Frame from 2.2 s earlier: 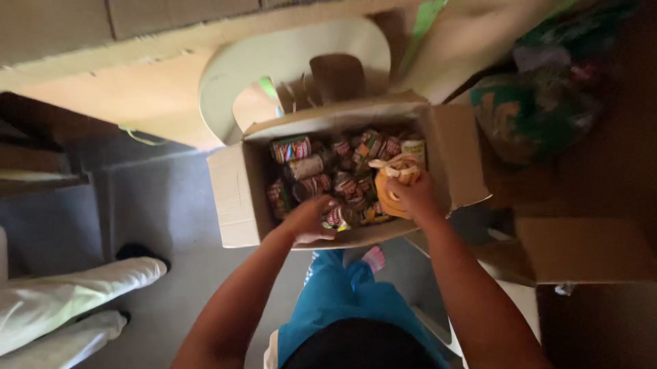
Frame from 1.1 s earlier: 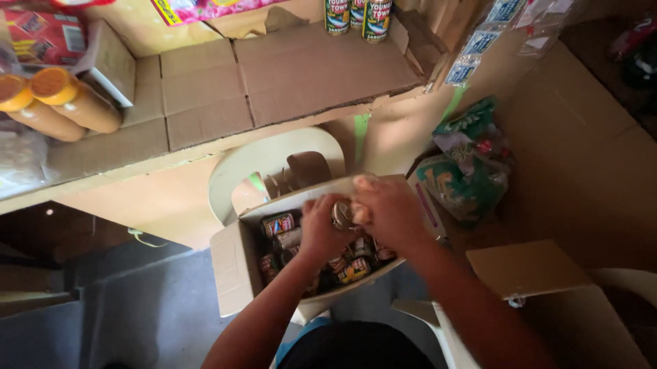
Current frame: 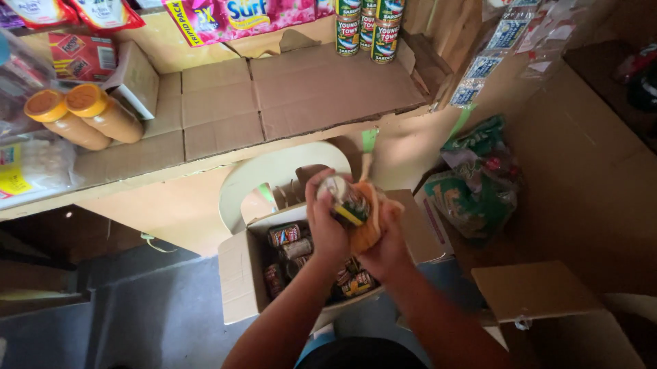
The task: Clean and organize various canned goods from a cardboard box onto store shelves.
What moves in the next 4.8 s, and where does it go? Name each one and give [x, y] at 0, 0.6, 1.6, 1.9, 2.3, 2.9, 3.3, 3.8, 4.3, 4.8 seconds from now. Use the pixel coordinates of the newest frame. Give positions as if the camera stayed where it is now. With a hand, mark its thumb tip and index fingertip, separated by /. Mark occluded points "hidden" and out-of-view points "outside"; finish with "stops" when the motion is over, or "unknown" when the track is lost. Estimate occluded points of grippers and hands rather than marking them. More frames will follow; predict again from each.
orange cloth: [366, 218] [377, 202] [334, 158] [330, 137] [366, 170] [391, 227] [395, 233] [382, 195] [362, 213] [349, 221]
Young's Town can with orange picture: [344, 202] [336, 204] [322, 95] [329, 71] [332, 78] stops
Young's Town can with orange picture: hidden hidden hidden hidden hidden hidden hidden [367, 210] [346, 214] [335, 214]
left hand: [325, 187]/[335, 175] [301, 194]/[326, 183] [335, 98]/[301, 65] [337, 76]/[303, 38] [346, 159]/[337, 141] [362, 221]/[360, 222] [369, 258]/[370, 248] [378, 223]/[371, 190] [360, 228]/[341, 199] [345, 225]/[326, 205]
right hand: [390, 196]/[353, 187] [370, 198]/[371, 186] [327, 164]/[342, 116] [326, 143]/[341, 91] [360, 162]/[364, 153] [385, 215]/[389, 210] [391, 223]/[392, 219] [373, 198]/[376, 187] [358, 222]/[350, 208] [341, 229]/[338, 218]

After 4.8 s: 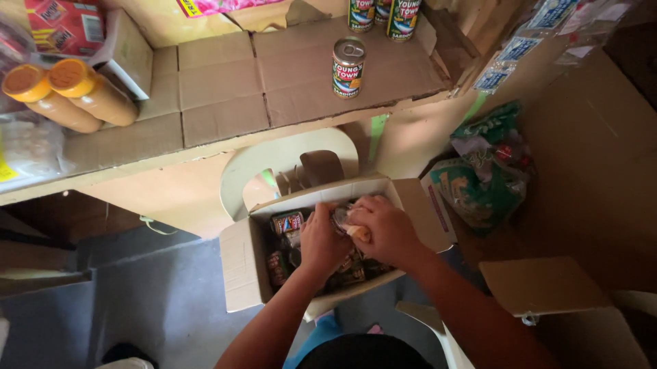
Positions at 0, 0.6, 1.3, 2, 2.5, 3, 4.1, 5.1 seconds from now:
orange cloth: [358, 228] [359, 221] [367, 200] [334, 234] stops
Young's Town can with orange picture: [348, 68] [348, 68] [348, 68] [348, 68] [345, 78] [343, 83] [357, 49] [367, 17]
Young's Town can with orange picture: [343, 217] [342, 226] [339, 224] [332, 181] [384, 59] [347, 28] outside outside
left hand: [353, 229]/[334, 208] [353, 239]/[336, 210] [325, 208]/[340, 204] [340, 190]/[323, 163] [343, 90]/[326, 66] [350, 91]/[332, 63] [365, 65]/[341, 40] [369, 36]/[357, 11]
right hand: [351, 236]/[347, 224] [348, 222]/[353, 209] [385, 181]/[375, 185] [345, 212]/[354, 174] [365, 88]/[383, 59] [337, 60]/[351, 24] [365, 68]/[373, 45] [375, 55]/[376, 24]

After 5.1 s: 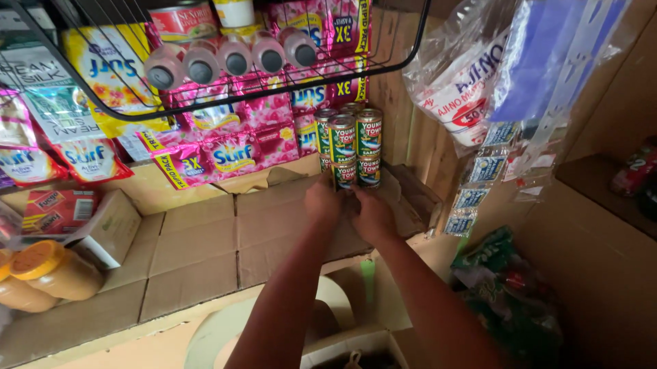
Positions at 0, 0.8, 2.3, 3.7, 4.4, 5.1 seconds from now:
orange cloth: [354, 362] [354, 362] outside outside outside outside
Young's Town can with orange picture: [345, 172] hidden hidden hidden [345, 196] [345, 196]
Young's Town can with orange picture: [343, 137] hidden hidden hidden hidden [342, 170]
left hand: [347, 191]/[333, 172] [344, 331]/[346, 322] [369, 353]/[366, 348] outside outside outside
right hand: [354, 209]/[351, 183] [366, 317]/[363, 306] outside/[378, 359] outside outside outside

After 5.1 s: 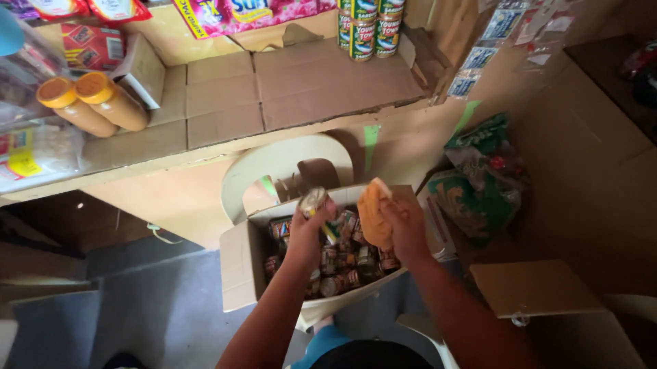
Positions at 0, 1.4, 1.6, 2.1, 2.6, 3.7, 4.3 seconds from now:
orange cloth: [375, 214] [320, 157] [318, 141] [357, 181] [361, 262] [365, 220] [372, 200]
green Young's Town sardine can: [320, 213] [308, 92] [310, 84] [311, 72] stops
green Young's Town sardine can: hidden hidden hidden hidden hidden [347, 218] [377, 231]
left hand: [334, 217]/[332, 205] [308, 93]/[297, 63] [310, 83]/[298, 52] [320, 148]/[318, 143] [339, 230]/[334, 217] [341, 204]/[341, 197] [400, 247]/[373, 215]
right hand: [384, 203]/[374, 204] [309, 162]/[320, 98] [308, 144]/[322, 87] [346, 170]/[341, 150] [368, 250]/[367, 239] [358, 217]/[356, 215] [383, 205]/[374, 195]

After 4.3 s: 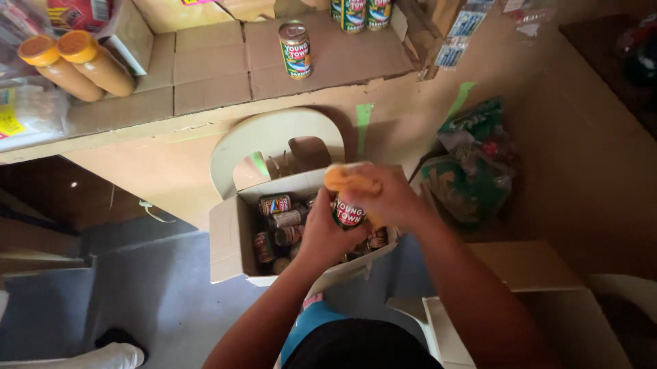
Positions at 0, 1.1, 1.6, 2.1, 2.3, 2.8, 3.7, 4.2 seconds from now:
orange cloth: [352, 182] [318, 211] [341, 204] [341, 209] [326, 238] stops
green Young's Town sardine can: [296, 50] [296, 50] [296, 50] [296, 50] [296, 50] [285, 60] [287, 66] [322, 59]
green Young's Town sardine can: [349, 210] [239, 193] [258, 204] [253, 198] [248, 184] [292, 36] [265, 5] [318, 5]
left hand: [370, 225]/[346, 195] [246, 187]/[254, 174] [287, 218]/[266, 189] [280, 207]/[268, 189] [265, 186]/[256, 167] [272, 77]/[251, 49] [280, 69]/[266, 42] [323, 67]/[313, 35]
right hand: [354, 183]/[347, 174] [293, 193]/[274, 187] [300, 203]/[307, 200] [304, 217]/[317, 197] [294, 211]/[303, 177] [283, 69]/[301, 39] [260, 43]/outside [314, 48]/[330, 24]

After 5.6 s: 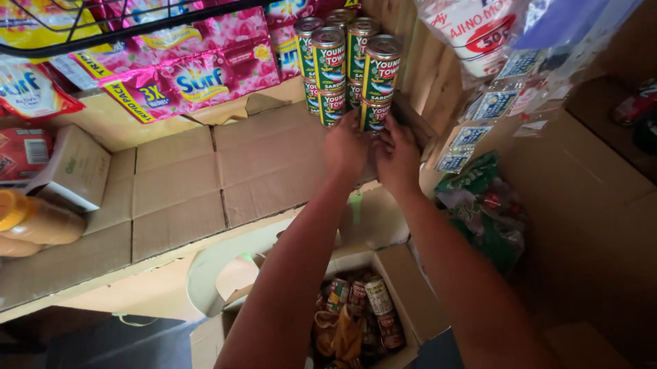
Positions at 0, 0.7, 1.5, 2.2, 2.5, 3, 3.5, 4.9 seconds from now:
orange cloth: [336, 333] [336, 333] [338, 321] [361, 345] [359, 352] [345, 350] [343, 340] [343, 296]
green Young's Town sardine can: [382, 68] [384, 83] hidden hidden hidden hidden hidden hidden
Young's Town can with yellow stripe: hidden hidden hidden hidden hidden hidden [314, 351] outside
left hand: [366, 135]/[356, 109] [360, 170]/[360, 159] [336, 354]/[335, 340] [337, 313]/[347, 314] [321, 312]/[314, 295] [312, 301]/[310, 288] [293, 341]/[301, 341] [288, 362]/[318, 345]
right hand: [377, 143]/[387, 111] [381, 169]/[384, 148] [343, 334]/[335, 311] [346, 328]/[350, 304] [348, 352]/[341, 329] [343, 353]/[334, 334] [328, 328]/[324, 319] [330, 331]/[326, 336]

